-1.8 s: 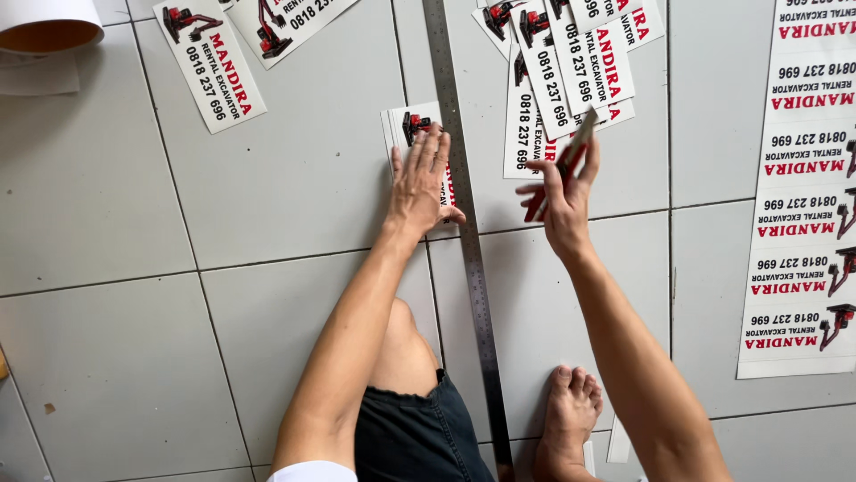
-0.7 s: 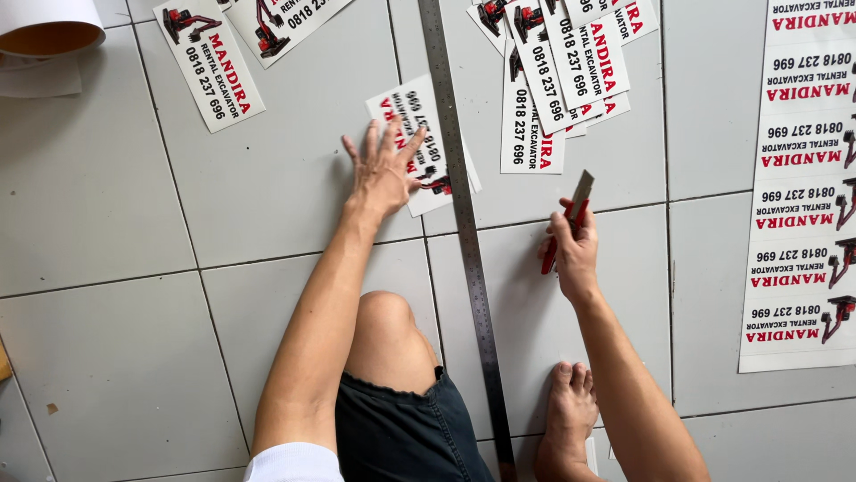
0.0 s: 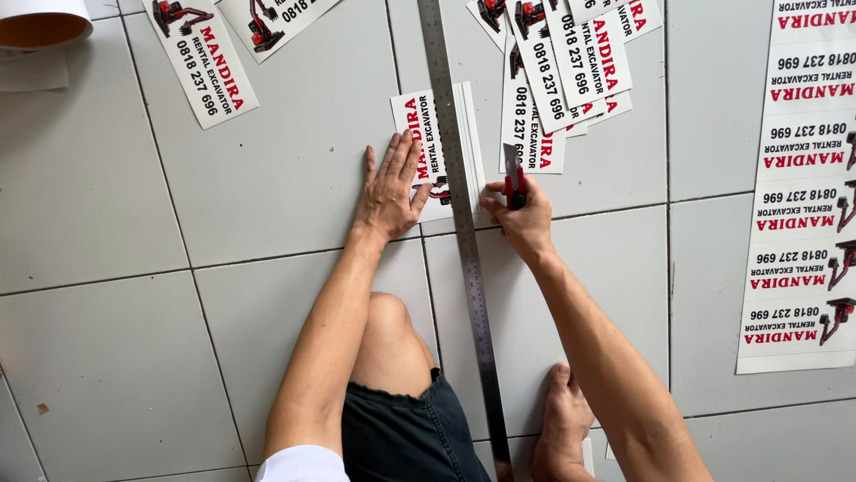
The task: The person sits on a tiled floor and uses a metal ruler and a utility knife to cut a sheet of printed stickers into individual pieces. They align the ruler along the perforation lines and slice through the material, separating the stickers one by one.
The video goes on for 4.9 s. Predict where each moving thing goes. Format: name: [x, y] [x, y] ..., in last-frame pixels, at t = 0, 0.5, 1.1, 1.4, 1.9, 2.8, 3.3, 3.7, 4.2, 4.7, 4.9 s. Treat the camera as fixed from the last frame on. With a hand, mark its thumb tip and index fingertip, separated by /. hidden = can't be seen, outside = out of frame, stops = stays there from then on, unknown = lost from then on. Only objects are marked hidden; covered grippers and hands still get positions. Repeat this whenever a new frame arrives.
red utility knife: [515, 179] [511, 177] [511, 177] [511, 178] [511, 176] [507, 179] [507, 179] [507, 179] [505, 180] [498, 127] [474, 115]
left hand: [431, 187]/[421, 143] [428, 188]/[419, 143] [426, 186]/[418, 142] [427, 186]/[418, 142] [428, 185]/[418, 141] [428, 184]/[418, 140] [427, 184]/[418, 141] [427, 184]/[418, 140] [461, 212]/[446, 134] stops
right hand: [482, 197]/[503, 193] [480, 199]/[499, 196] [479, 199]/[499, 195] [479, 198]/[498, 194] [478, 198]/[498, 194] [475, 202]/[502, 193] [474, 203]/[500, 193] [474, 203]/[501, 193] [471, 206]/[495, 193] [475, 154]/[498, 110] [470, 135]/[485, 88]

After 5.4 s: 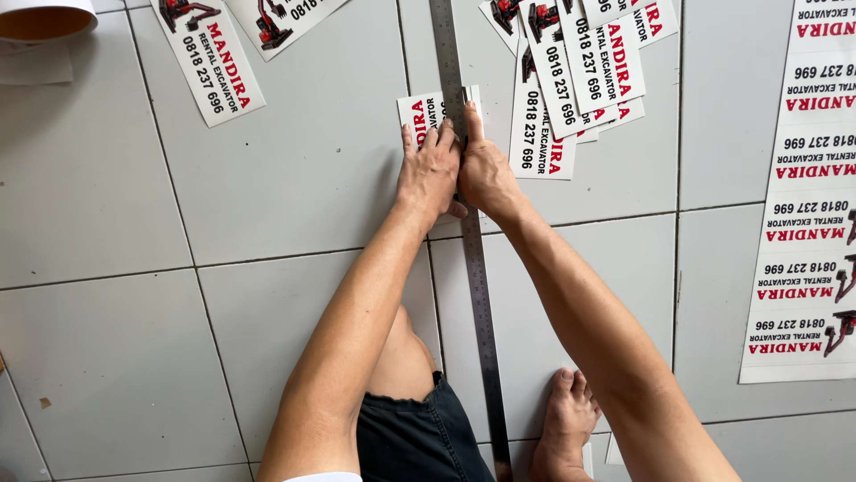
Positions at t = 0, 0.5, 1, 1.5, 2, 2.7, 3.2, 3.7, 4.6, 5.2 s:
red utility knife: [465, 120] [471, 210] [489, 273] [529, 164] [571, 229] [572, 268] [523, 225] [615, 315] [730, 463] [789, 376]
long metal ruler: [472, 234] [472, 236] [473, 237] [470, 237] [471, 240] [478, 254] stops
single excavator sticker: [433, 153] [435, 156] [437, 164] [430, 163] [428, 174] [361, 211] [306, 90] [324, 156] stops
thin white paper offcut: hidden hidden [481, 152] [489, 135] [507, 164] [507, 164] [506, 155] [595, 419] stops
long sheet of excavator stickers: [816, 145] [816, 145] [816, 145] [816, 145] [816, 145] [816, 145] [816, 145] [816, 145] [816, 145] outside
left hand: [462, 217]/[455, 141] [459, 212]/[456, 140] [465, 218]/[457, 140] [463, 219]/[455, 142] [460, 216]/[451, 141] [418, 218]/[387, 183] [374, 104]/[333, 70] [386, 234]/[376, 202] outside/[581, 479] [517, 459]/[535, 444]
right hand: [467, 156]/[467, 97] [477, 228]/[478, 184] [485, 296]/[490, 257] [515, 171]/[548, 143] [557, 229]/[603, 203] [557, 263]/[576, 237] [517, 236]/[518, 214] [615, 341]/[620, 335] [696, 454]/[699, 441] [768, 398]/[806, 365]

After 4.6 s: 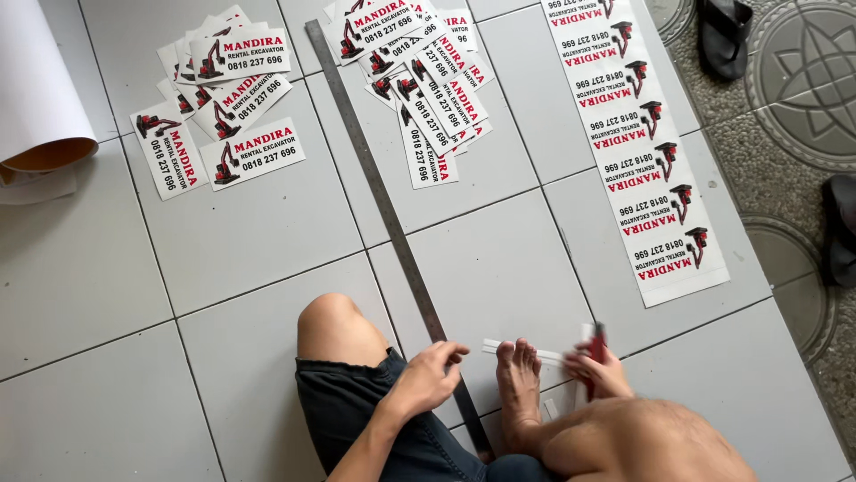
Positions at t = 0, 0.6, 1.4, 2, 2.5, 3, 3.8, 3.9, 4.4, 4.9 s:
red utility knife: [597, 348] [605, 278] [615, 324] [549, 366] [535, 376] [517, 371] [478, 277] [487, 277] [450, 267] [456, 268]
long metal ruler: [397, 238] [397, 238] [397, 238] [397, 238] [397, 238] [397, 238] [397, 238] [397, 238] [380, 257] [375, 253]
long sheet of excavator stickers: [613, 104] [567, 116] [619, 324] [549, 336] [519, 315] [513, 317] [496, 248] [504, 250] [500, 246] [505, 252]
loose pile of cut stickers: [421, 70] [421, 70] [421, 70] [421, 70] [344, 104] [346, 99] [408, 108] stops
left hand: [455, 368]/[467, 353] [430, 372]/[442, 359] [431, 366]/[444, 351] [409, 268]/[391, 253] [402, 191]/[372, 177] [369, 123]/[345, 105] [340, 238]/[334, 228] [344, 229]/[337, 219] [352, 177]/[339, 176] [347, 172]/[359, 171]
right hand: [574, 352]/[576, 345] [602, 297]/[611, 268] [610, 331]/[616, 305] [540, 372]/[541, 351] [528, 379]/[525, 361] [516, 372]/[507, 351] [483, 287]/[471, 262] [491, 288]/[483, 266] [460, 277]/[442, 250] [466, 277]/[449, 254]

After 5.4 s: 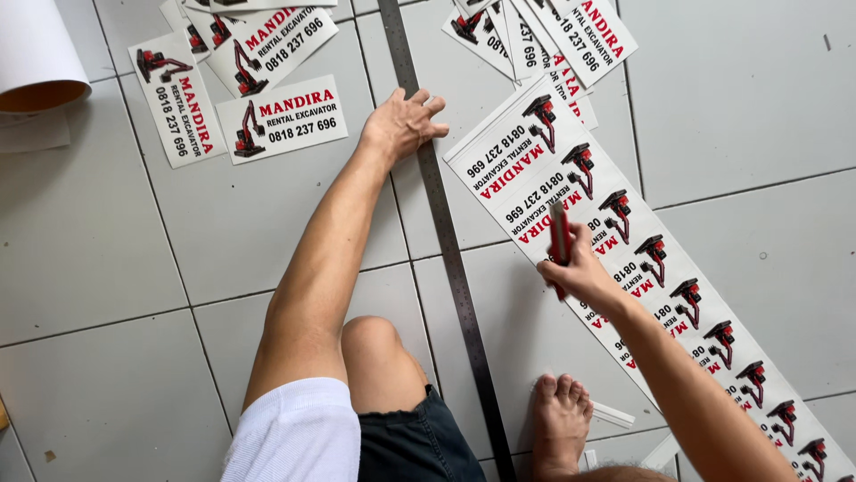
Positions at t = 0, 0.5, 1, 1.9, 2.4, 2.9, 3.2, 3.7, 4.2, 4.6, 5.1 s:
red utility knife: [559, 241] [527, 198] [504, 209] [437, 131] [496, 184] [581, 273] [681, 371] [580, 224] [540, 220] [527, 225] [525, 208]
long metal ruler: [451, 252] [452, 251] [452, 249] [435, 235] [433, 233] [410, 218] stops
long sheet of excavator stickers: [643, 301] [643, 301] [641, 291] [615, 260] [611, 266] [574, 281] [541, 299] [386, 243] [307, 238] [246, 243] [208, 236]
left hand: [415, 123]/[433, 134] [423, 129]/[437, 133] [428, 184]/[423, 160] [450, 197]/[422, 155] [439, 192]/[417, 151] [399, 214]/[393, 184] [324, 271]/[300, 242] [188, 302]/[151, 297] [253, 301]/[196, 273] [309, 265]/[218, 260] [273, 261]/[188, 251]
right hand: [538, 265]/[556, 233] [528, 220]/[529, 193] [510, 223]/[511, 204] [437, 151]/[439, 130] [494, 202]/[500, 177] [565, 291]/[576, 272] [664, 372]/[682, 373] [563, 234]/[573, 226] [524, 238]/[533, 222] [516, 237]/[527, 226] [511, 223]/[522, 206]

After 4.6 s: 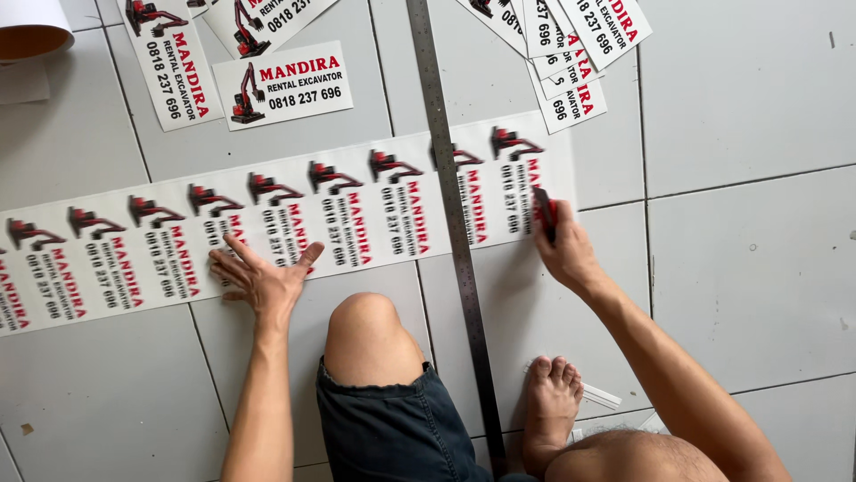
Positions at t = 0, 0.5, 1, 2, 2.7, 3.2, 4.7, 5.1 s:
red utility knife: [546, 213] [549, 200] [482, 240] [473, 223] [479, 213] [517, 177] [497, 185] [496, 186]
long metal ruler: [460, 248] [460, 248] [460, 248] [460, 248] [460, 248] [460, 248] [461, 224] [461, 225]
long sheet of excavator stickers: [261, 226] [218, 216] [168, 224] [246, 192] [240, 205] [247, 207] [253, 206] [255, 207]
left hand: [325, 247]/[226, 237] [284, 237]/[191, 226] [231, 232]/[181, 244] [277, 169]/[266, 156] [382, 186]/[360, 158] [446, 191]/[428, 141] [446, 190]/[429, 140] [452, 197]/[440, 146]
right hand: [534, 225]/[545, 214] [533, 215]/[545, 197] [488, 253]/[486, 238] [484, 234]/[469, 204] [479, 231]/[483, 216] [488, 191]/[508, 180] [463, 213]/[491, 187] [464, 214]/[489, 187]

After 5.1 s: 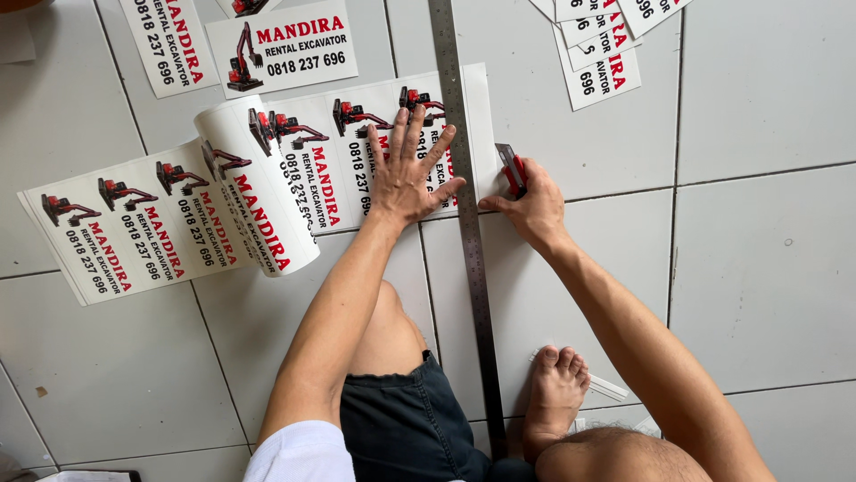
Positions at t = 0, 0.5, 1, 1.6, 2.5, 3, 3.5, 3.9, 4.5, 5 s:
red utility knife: [512, 171] [510, 172] [510, 171] [511, 172] [494, 270] [494, 267] [515, 174] [456, 91] [450, 102] [477, 242]
long metal ruler: [468, 217] [467, 217] [468, 216] [468, 217] [468, 216] [468, 213] [460, 204] [458, 202] [461, 204] [466, 211]
left hand: [464, 182]/[453, 127] [465, 184]/[454, 127] [464, 182]/[454, 127] [465, 183]/[453, 127] [465, 182]/[456, 127] [465, 180]/[454, 123] [459, 188]/[443, 100] [452, 188]/[443, 98] [455, 191]/[443, 100] [462, 197]/[449, 104]
right hand: [476, 201]/[505, 172] [476, 201]/[505, 172] [475, 201]/[505, 172] [475, 202]/[506, 174] [466, 278]/[487, 263] [468, 276]/[488, 261] [500, 181]/[519, 140] [456, 114]/[458, 64] [444, 114]/[452, 78] [478, 253]/[479, 214]

